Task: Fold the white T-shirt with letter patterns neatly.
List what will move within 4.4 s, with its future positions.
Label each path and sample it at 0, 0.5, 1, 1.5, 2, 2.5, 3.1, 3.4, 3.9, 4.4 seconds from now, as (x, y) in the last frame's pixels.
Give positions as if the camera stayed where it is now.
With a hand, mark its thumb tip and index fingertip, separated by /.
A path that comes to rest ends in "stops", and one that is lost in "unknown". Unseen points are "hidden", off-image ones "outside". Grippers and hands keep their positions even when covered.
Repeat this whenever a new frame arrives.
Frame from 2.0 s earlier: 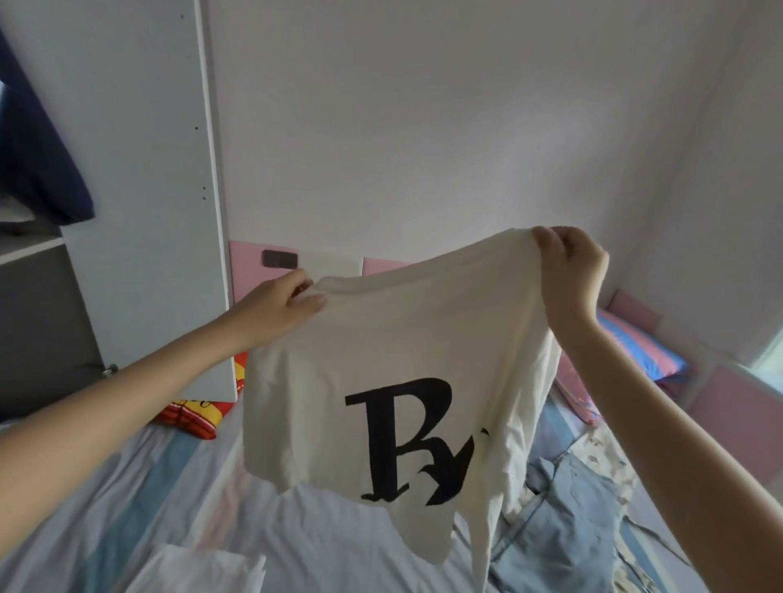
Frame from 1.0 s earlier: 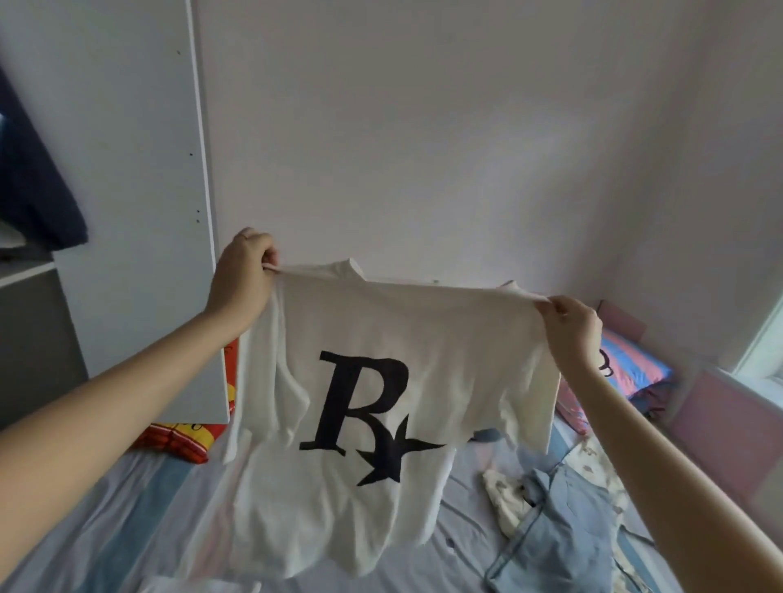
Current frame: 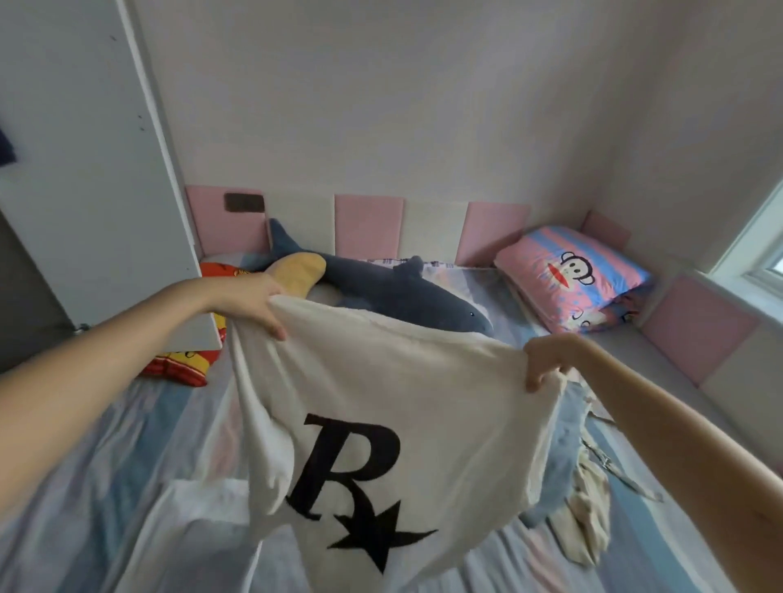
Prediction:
white T-shirt with black R and star print: (385, 446) (388, 272) (401, 286) (370, 451) (367, 507) (371, 510) (370, 493) (372, 480) (374, 477) (376, 483)
left hand: (288, 338)/(278, 324) (242, 100)/(232, 74) (269, 246)/(275, 238) (250, 538)/(265, 525) outside (365, 534)/(364, 503) (354, 414)/(344, 395) stops
right hand: (526, 386)/(529, 372) (575, 151)/(570, 152) (535, 291)/(549, 287) (494, 549)/(494, 546) outside (380, 536)/(374, 509) (377, 406)/(384, 390) (412, 397)/(421, 386) (425, 398)/(429, 390) (442, 398)/(441, 397)

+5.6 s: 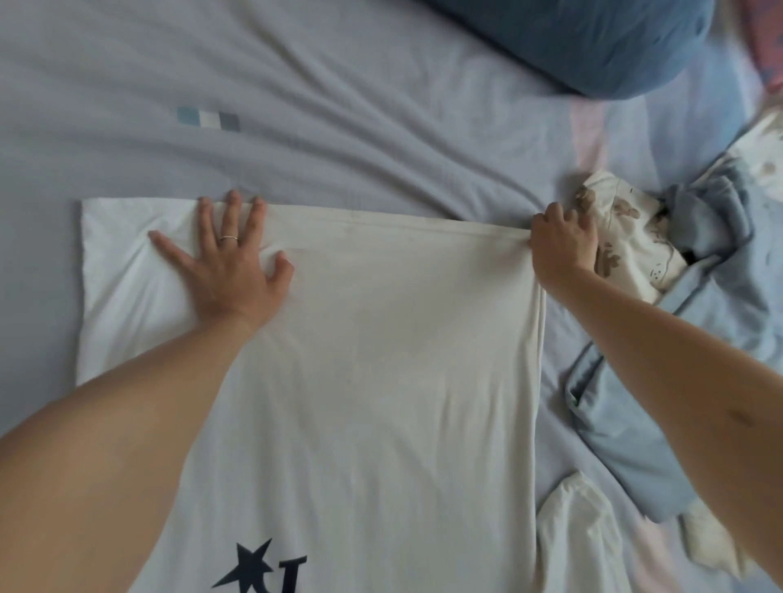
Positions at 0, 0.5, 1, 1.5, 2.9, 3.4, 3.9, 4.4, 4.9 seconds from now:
white T-shirt with black R and star print: (343, 446) (340, 449) (338, 449) (305, 452) (281, 439) (319, 486) (325, 475) (350, 549) outside
left hand: (279, 257)/(255, 203) (279, 257)/(257, 202) (280, 257)/(257, 202) (267, 243)/(255, 202) (147, 268)/(143, 211) (185, 458)/(168, 396) outside outside outside
right hand: (552, 234)/(546, 223) (432, 296)/(432, 252) (414, 308)/(404, 265) (315, 245)/(330, 205) (310, 253)/(326, 206) (336, 399)/(335, 345) outside/(455, 583) (588, 581)/(602, 553) outside

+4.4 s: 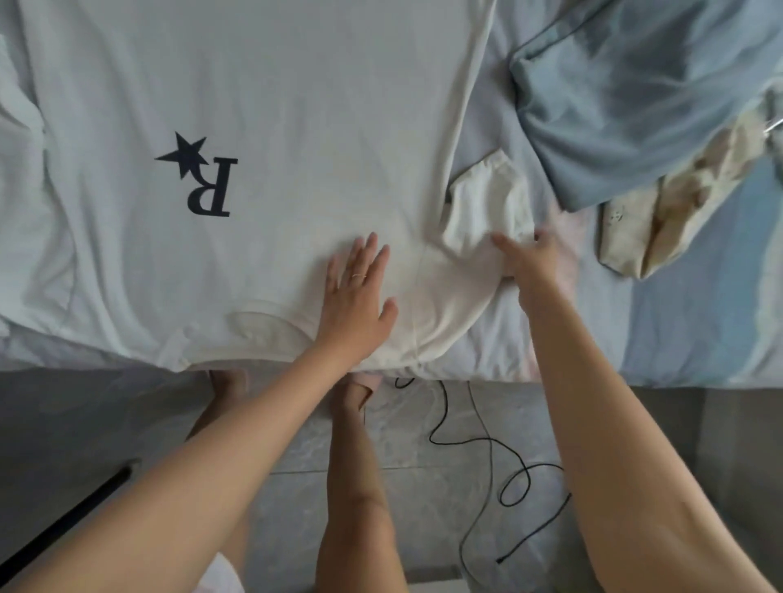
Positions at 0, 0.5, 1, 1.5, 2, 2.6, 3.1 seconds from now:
white T-shirt with black R and star print: (269, 134) (286, 139) (260, 154) (262, 138) (261, 133) (269, 133) (273, 129)
left hand: (380, 295)/(375, 242) (447, 262)/(451, 258) (367, 309)/(370, 283) (287, 244)/(280, 232) (268, 254)/(250, 233) (357, 250)/(351, 199) (340, 277)/(350, 228)
right hand: (489, 234)/(514, 235) (460, 301)/(448, 254) (387, 246)/(384, 220) (373, 173)/(387, 177) (365, 147)/(355, 122) (390, 252)/(374, 204) (367, 320)/(385, 274)

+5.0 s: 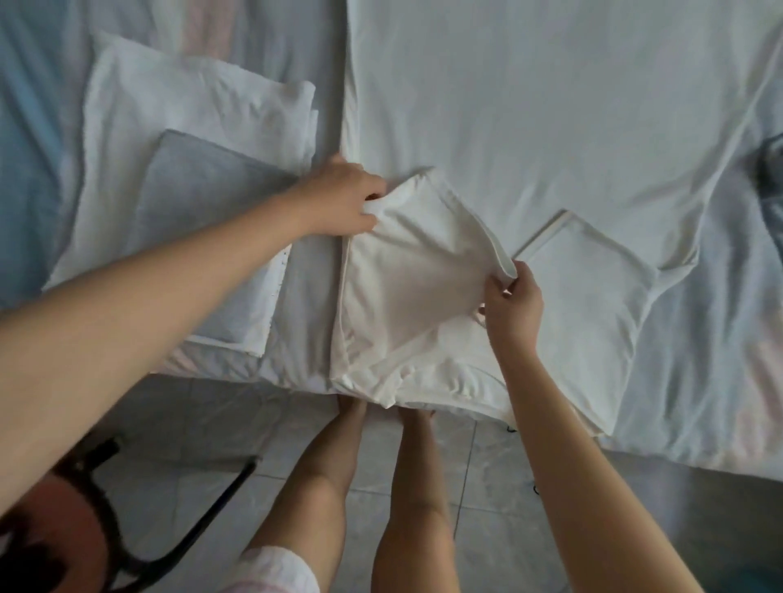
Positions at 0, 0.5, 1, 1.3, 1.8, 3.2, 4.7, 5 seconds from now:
white T-shirt with black R and star print: (526, 147) (521, 145) (511, 155) (501, 147) (501, 157) (484, 282) (499, 211) (494, 205)
left hand: (379, 215)/(373, 203) (348, 195)/(338, 180) (352, 204)/(341, 175) (364, 301)/(336, 274) (356, 348)/(366, 290) (341, 442)/(343, 443) (458, 42)/(436, 52) (458, 54)/(461, 27)
right hand: (495, 282)/(489, 277) (482, 270)/(483, 265) (429, 166)/(428, 167) (445, 213)/(465, 221) (417, 322)/(410, 276) (586, 490)/(559, 494) (614, 81)/(604, 86) (581, 87)/(599, 46)

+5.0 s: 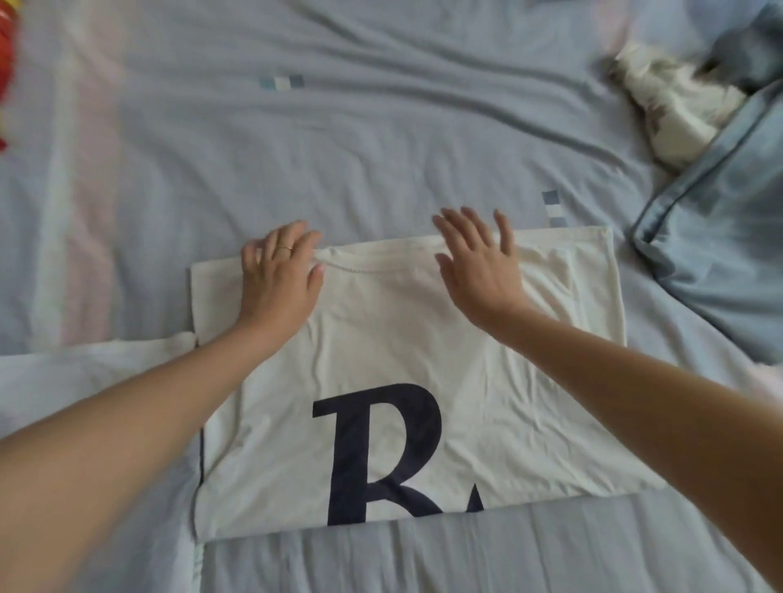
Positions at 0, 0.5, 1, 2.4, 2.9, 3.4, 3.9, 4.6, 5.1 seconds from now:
white T-shirt with black R and star print: (410, 379) (416, 378) (413, 469) outside outside outside hidden outside outside
left hand: (319, 265)/(316, 241) (330, 317)/(320, 264) (277, 494)/(226, 473) (191, 552)/(204, 532) (139, 483)/(139, 487) unknown
right hand: (440, 254)/(439, 217) (472, 347)/(472, 296) (600, 460)/(654, 459) (252, 534)/(221, 511) (421, 437)/(390, 391) unknown

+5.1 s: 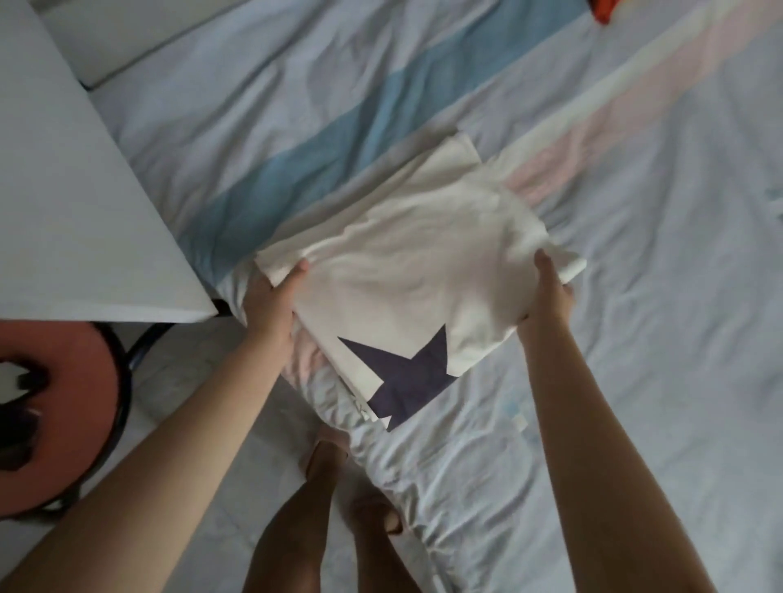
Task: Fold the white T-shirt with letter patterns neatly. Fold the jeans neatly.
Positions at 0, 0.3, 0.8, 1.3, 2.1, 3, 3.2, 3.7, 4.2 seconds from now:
white T-shirt with black R and star print: (416, 275) (413, 278) (413, 285) (433, 285) (404, 256) hidden hidden (376, 215) (376, 215)
left hand: (306, 262)/(284, 254) (296, 257)/(284, 250) (307, 260)/(295, 247) (368, 274)/(355, 230) (379, 382)/(363, 324) outside outside outside unknown
right hand: (531, 256)/(532, 261) (543, 266)/(555, 261) (449, 146)/(469, 157) (374, 259)/(363, 217) (523, 299)/(554, 270) outside outside outside unknown

